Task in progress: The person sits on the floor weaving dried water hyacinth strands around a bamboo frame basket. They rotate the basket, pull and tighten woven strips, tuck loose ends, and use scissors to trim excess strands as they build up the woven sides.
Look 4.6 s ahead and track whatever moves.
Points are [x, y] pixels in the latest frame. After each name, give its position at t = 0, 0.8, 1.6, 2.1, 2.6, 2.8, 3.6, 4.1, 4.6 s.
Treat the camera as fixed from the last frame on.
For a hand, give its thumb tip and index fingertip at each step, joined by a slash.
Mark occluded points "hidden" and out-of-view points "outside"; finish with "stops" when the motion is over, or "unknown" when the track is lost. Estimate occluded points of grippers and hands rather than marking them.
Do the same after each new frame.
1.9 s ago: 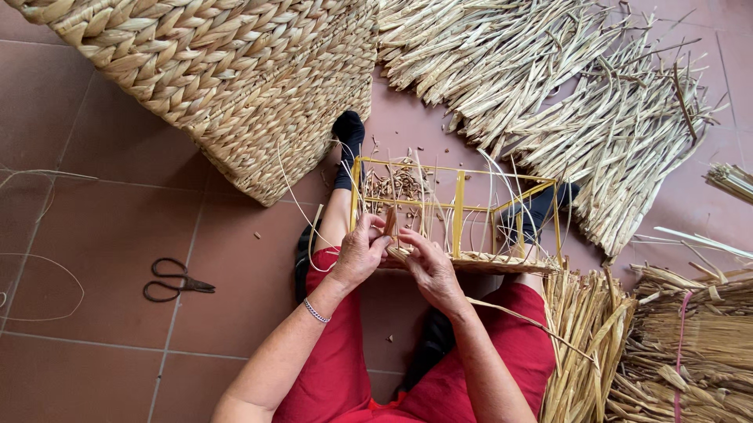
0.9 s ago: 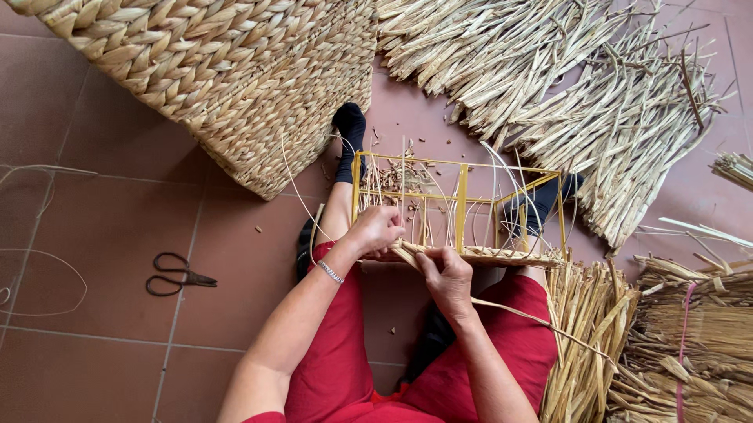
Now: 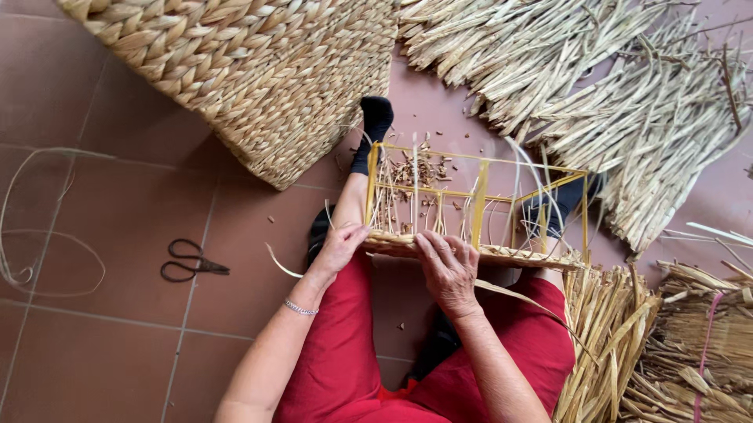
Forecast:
yellow-framed partly woven basket: [474, 211] [450, 218] [463, 217] [462, 219] [484, 227] [484, 227] [484, 213] stops
dried water hyacinth strand: [508, 293] [461, 301] [493, 306] [488, 296] [477, 290] [464, 281] [501, 279] [515, 287] [513, 287]
dried water hyacinth strand: hidden hidden hidden hidden [549, 325] [551, 352] [548, 301] [546, 311] [544, 310]
left hand: [367, 230]/[371, 234] [394, 259]/[405, 250] [402, 268]/[412, 255] [394, 268]/[403, 261] [525, 332]/[531, 283] [533, 312]/[537, 309] [416, 238]/[414, 222] [412, 254]/[411, 253] [412, 226]/[408, 221]
right hand: [422, 252]/[419, 236] [558, 319]/[560, 307] [617, 341]/[617, 343] [570, 323]/[573, 325] [570, 368]/[573, 367] [576, 365]/[574, 354] [477, 269]/[485, 267] [428, 245]/[438, 245] [431, 244]/[438, 242]

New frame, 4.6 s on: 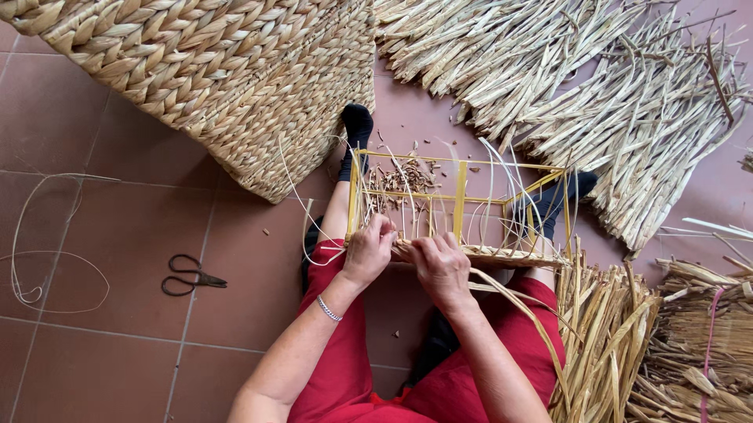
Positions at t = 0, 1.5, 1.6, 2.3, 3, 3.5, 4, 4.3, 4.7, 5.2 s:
yellow-framed partly woven basket: [459, 211] [457, 210] [458, 209] [458, 210] [457, 212] [442, 221] [454, 219] [462, 210] [462, 200] [464, 206]
dried water hyacinth strand: [494, 288] [484, 249] [487, 250] [507, 282] [518, 297] [466, 299] [484, 285] [491, 274] [480, 252] [514, 282]
dried water hyacinth strand: [526, 310] [480, 325] [485, 322] [519, 342] [519, 348] [490, 343] [487, 339] [498, 326] [446, 269] hidden
left hand: [394, 232]/[390, 226] [420, 262]/[414, 251] [414, 252]/[417, 240] [408, 249]/[406, 242] [409, 234]/[407, 236] [401, 245]/[400, 232] [397, 255]/[399, 247] [410, 246]/[413, 239] [411, 226]/[410, 227] [407, 252]/[414, 247]
right hand: [410, 248]/[417, 245] [467, 245]/[477, 244] [479, 251]/[489, 255] [433, 259]/[449, 255] [429, 255]/[445, 268] [538, 339]/[538, 350] [566, 277]/[572, 262] [592, 237]/[599, 236] [576, 218]/[572, 219] [442, 246]/[444, 240]

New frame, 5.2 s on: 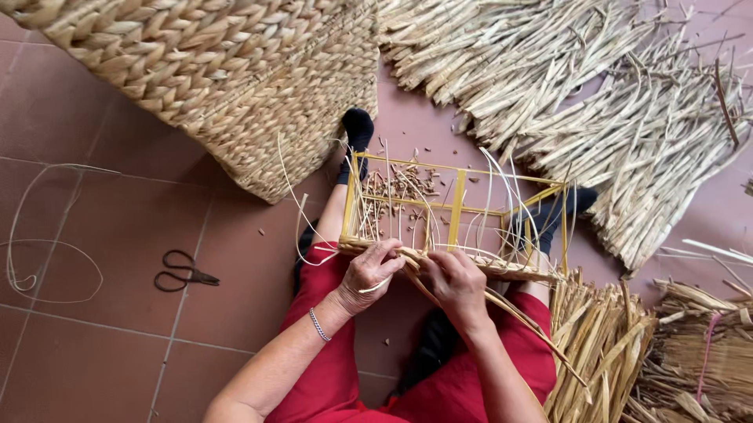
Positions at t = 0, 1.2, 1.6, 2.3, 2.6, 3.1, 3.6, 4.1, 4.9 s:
dried water hyacinth strand: [500, 301] [513, 313] [521, 323] [512, 317] hidden hidden hidden hidden hidden
dried water hyacinth strand: hidden [513, 357] [535, 354] [520, 370] hidden hidden hidden hidden hidden
left hand: [395, 264]/[402, 260] [408, 252]/[421, 247] [408, 272]/[424, 244] [413, 263]/[427, 258] [422, 276]/[418, 263] [416, 267]/[416, 261] [411, 267]/[407, 258] [411, 270]/[412, 260] [420, 250]/[416, 245]
right hand: [429, 260]/[432, 254] [439, 289]/[444, 282] [452, 283]/[452, 259] [449, 305]/[435, 281] [478, 271]/[480, 268] [434, 260]/[447, 258] [430, 250]/[447, 255] [423, 259]/[439, 260] [443, 274]/[450, 279]

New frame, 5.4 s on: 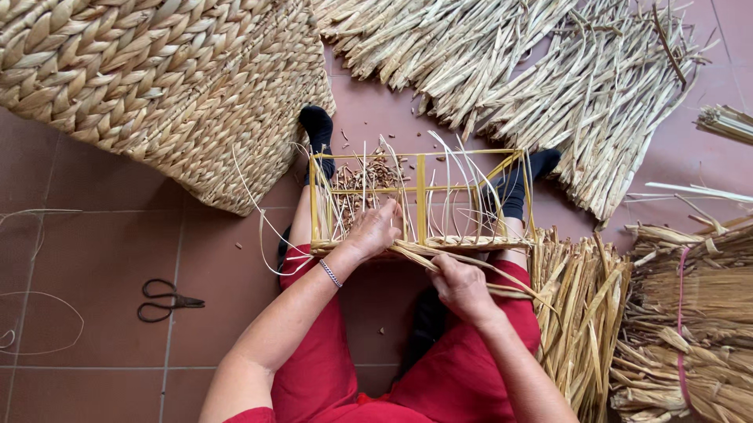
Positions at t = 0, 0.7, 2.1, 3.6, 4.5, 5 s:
yellow-framed partly woven basket: [420, 207] [420, 203] [419, 205] [416, 193] [413, 183] [417, 198]
left hand: [396, 232]/[396, 214] [404, 232]/[409, 218] [405, 229]/[403, 225] [414, 208]/[407, 188] [417, 221]/[420, 204] [396, 234]/[404, 213]
right hand: [426, 268]/[433, 263] [444, 239]/[453, 237] [418, 238]/[435, 237] [431, 205]/[428, 196] [434, 166]/[429, 176] [441, 199]/[433, 206]

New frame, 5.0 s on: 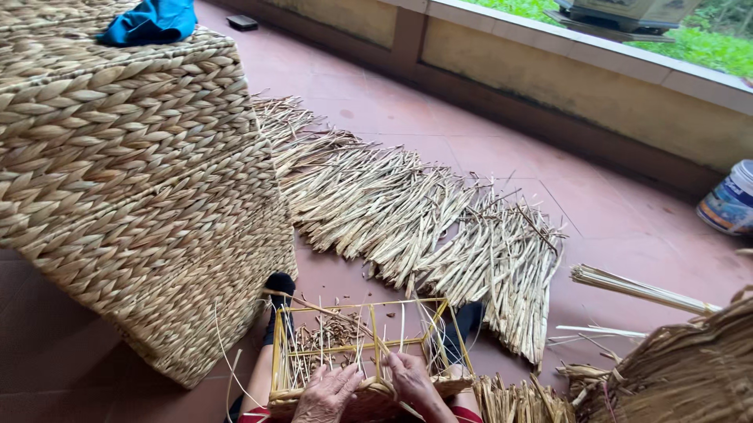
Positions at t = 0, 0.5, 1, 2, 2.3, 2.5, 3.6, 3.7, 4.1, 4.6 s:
left hand: [353, 394]/[360, 370] [354, 402]/[361, 375] [352, 401]/[360, 377] [391, 386]/[388, 385] [389, 418]/[400, 390] [404, 414]/[395, 395] [389, 379]/[391, 365] [390, 378]/[388, 346] [394, 383]/[404, 380] [407, 380]/[407, 381]
right hand: [392, 354]/[386, 362] [421, 400]/[402, 408] outside outside/[430, 417] [425, 402]/[417, 389] [441, 395]/[436, 393] [408, 401]/[414, 401] [411, 401]/[418, 398] [429, 394]/[425, 380] [443, 385]/[443, 379]

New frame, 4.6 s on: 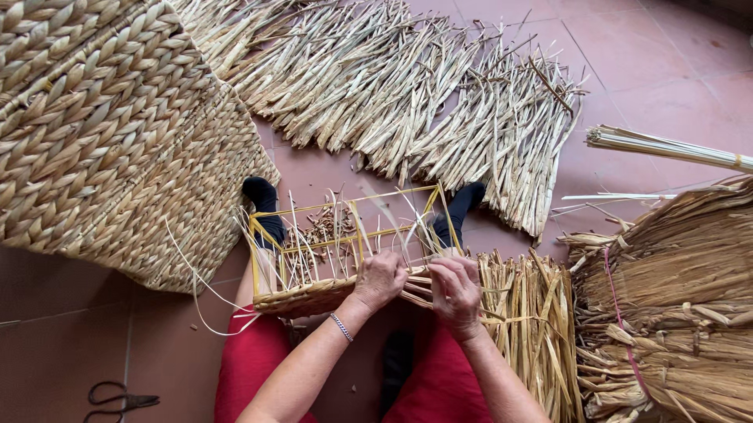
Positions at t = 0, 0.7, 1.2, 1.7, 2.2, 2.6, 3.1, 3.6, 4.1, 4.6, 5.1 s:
left hand: [399, 265]/[399, 265] [393, 266]/[396, 262] [390, 268]/[391, 265] [384, 272]/[387, 268] [387, 265]/[390, 259] [392, 268]/[396, 265] [373, 267]/[382, 261] [394, 299]/[402, 267] [390, 271]/[389, 265] stops
right hand: [433, 270]/[431, 266] [422, 277]/[422, 268] [482, 262]/[478, 262] [429, 248]/[430, 247] [460, 238]/[464, 235] [418, 307]/[424, 293] [420, 301]/[420, 287] [417, 282]/[411, 272] [411, 272]/[422, 268] [413, 270]/[424, 270] [448, 298]/[454, 303]

